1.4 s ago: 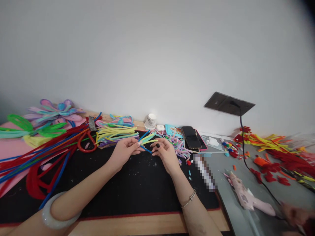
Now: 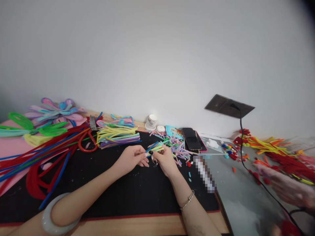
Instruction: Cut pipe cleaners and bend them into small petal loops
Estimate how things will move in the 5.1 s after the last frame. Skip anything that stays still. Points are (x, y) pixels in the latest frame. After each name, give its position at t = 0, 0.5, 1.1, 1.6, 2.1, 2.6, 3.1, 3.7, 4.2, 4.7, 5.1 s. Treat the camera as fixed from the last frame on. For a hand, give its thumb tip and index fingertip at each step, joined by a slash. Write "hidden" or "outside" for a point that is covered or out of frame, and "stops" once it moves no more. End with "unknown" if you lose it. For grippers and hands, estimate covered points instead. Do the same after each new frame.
short blue, green and yellow pipe cleaner bundle: (153, 149) (152, 152) (151, 153) (150, 157) (151, 155) (152, 154) (151, 157) (149, 151) (150, 151) (149, 159) (149, 154)
left hand: (149, 154)/(146, 157) (151, 157)/(149, 161) (150, 157)/(147, 164) (153, 161)/(147, 169) (150, 153)/(150, 164) (150, 155)/(146, 166) (152, 158)/(148, 166) (151, 155)/(147, 163) (151, 157)/(149, 165) (148, 161)/(146, 167) (146, 158)/(144, 163)
right hand: (151, 152)/(151, 148) (152, 150)/(153, 152) (153, 148)/(155, 151) (148, 154)/(151, 156) (155, 147)/(159, 149) (158, 145)/(161, 148) (150, 151)/(153, 153) (150, 152)/(153, 157) (151, 150)/(154, 159) (150, 155)/(154, 162) (152, 148)/(156, 160)

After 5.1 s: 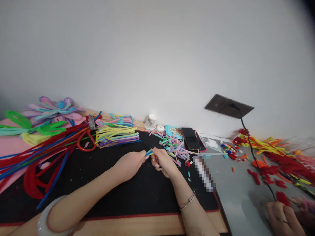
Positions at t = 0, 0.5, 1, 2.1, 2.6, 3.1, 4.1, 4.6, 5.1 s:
left hand: (145, 158)/(143, 162) (143, 161)/(143, 162) (151, 155)/(145, 165) (149, 151)/(146, 160) (152, 157)/(147, 165) (147, 159)/(145, 167) (153, 156)/(148, 165) (145, 158)/(145, 162) (153, 155)/(148, 165)

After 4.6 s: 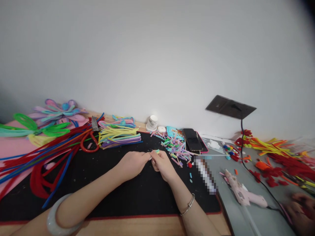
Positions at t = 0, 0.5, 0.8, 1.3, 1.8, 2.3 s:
left hand: (146, 159)/(147, 163) (154, 156)/(149, 166) (152, 150)/(152, 158) (151, 150)/(151, 161) (153, 158)/(150, 166) (152, 156)/(150, 164)
right hand: (151, 149)/(155, 161) (154, 150)/(158, 159) (155, 147)/(157, 157) (157, 147)/(160, 156) (152, 151)/(155, 161) (156, 147)/(157, 160)

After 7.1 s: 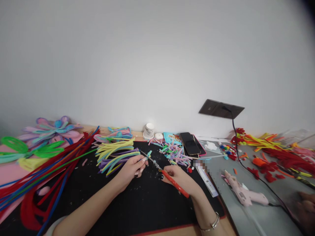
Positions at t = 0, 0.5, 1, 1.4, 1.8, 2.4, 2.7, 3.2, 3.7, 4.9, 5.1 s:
short blue, green and yellow pipe cleaner bundle: (149, 155) (150, 155) (151, 154) (150, 155) (153, 161) (166, 155) (167, 155) (168, 156) (159, 156) (150, 163) (150, 162)
scissors with red and yellow handles: (165, 173) (165, 173) (168, 173) (164, 173) (167, 182) (181, 174) (182, 173) (182, 173) (183, 168) (152, 158) (152, 158)
left hand: (148, 158)/(147, 165) (148, 158)/(147, 166) (149, 158)/(148, 165) (148, 159)/(148, 166) (155, 160)/(153, 166) (170, 154)/(167, 157) (170, 154)/(165, 156) (171, 156)/(166, 157) (163, 154)/(163, 159) (151, 163)/(148, 166) (151, 162)/(148, 165)
right hand: (161, 178)/(171, 179) (162, 177)/(171, 181) (166, 184)/(170, 184) (162, 178)/(171, 181) (166, 185)/(171, 194) (175, 172)/(181, 183) (179, 168)/(180, 180) (178, 164)/(179, 179) (176, 165)/(184, 176) (156, 161)/(156, 170) (156, 161)/(157, 170)

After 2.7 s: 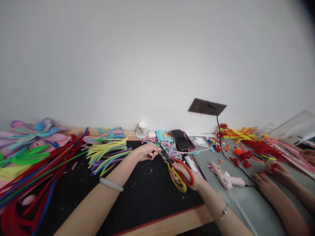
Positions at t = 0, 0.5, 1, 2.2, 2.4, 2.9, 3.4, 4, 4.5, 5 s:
short blue, green and yellow pipe cleaner bundle: (160, 151) (162, 153) (153, 153) (144, 159) (144, 159) (143, 159) (143, 157) (142, 158) (133, 153) (135, 144)
scissors with red and yellow handles: (174, 166) (174, 165) (175, 161) (146, 154) stops
left hand: (163, 151)/(159, 153) (164, 152)/(160, 153) (157, 151)/(156, 156) (145, 160)/(142, 163) (145, 159)/(143, 163) (142, 158)/(142, 161) (143, 158)/(143, 157) (142, 157)/(144, 157) (131, 149)/(134, 149) (124, 148)/(125, 143)
right hand: (172, 162)/(173, 174) (171, 158)/(172, 172) (169, 160)/(176, 169) (150, 158)/(151, 166) (150, 158)/(151, 167) (148, 159)/(149, 168) (149, 158)/(149, 166) (147, 159)/(145, 165) (150, 156)/(148, 156) (148, 156)/(147, 157)

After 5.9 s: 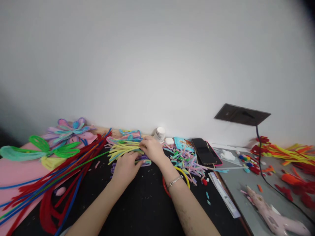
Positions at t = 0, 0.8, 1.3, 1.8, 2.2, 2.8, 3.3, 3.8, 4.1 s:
small bunch of yellow pipe cleaners: (130, 147) (139, 149) (150, 133) (140, 150) (138, 153) (144, 157) (153, 165) stops
left hand: (143, 160)/(143, 158) (142, 148)/(141, 155) (137, 146)/(134, 157) (143, 149)/(143, 151) (141, 149)/(138, 153) (146, 153)/(141, 159) (151, 158)/(148, 162) stops
right hand: (141, 147)/(139, 147) (147, 152)/(148, 155) (160, 138)/(162, 143) (148, 157)/(152, 160) (147, 158)/(151, 161) (152, 166)/(154, 175) (165, 170)/(165, 178) (167, 166)/(167, 173) (161, 178)/(163, 179)

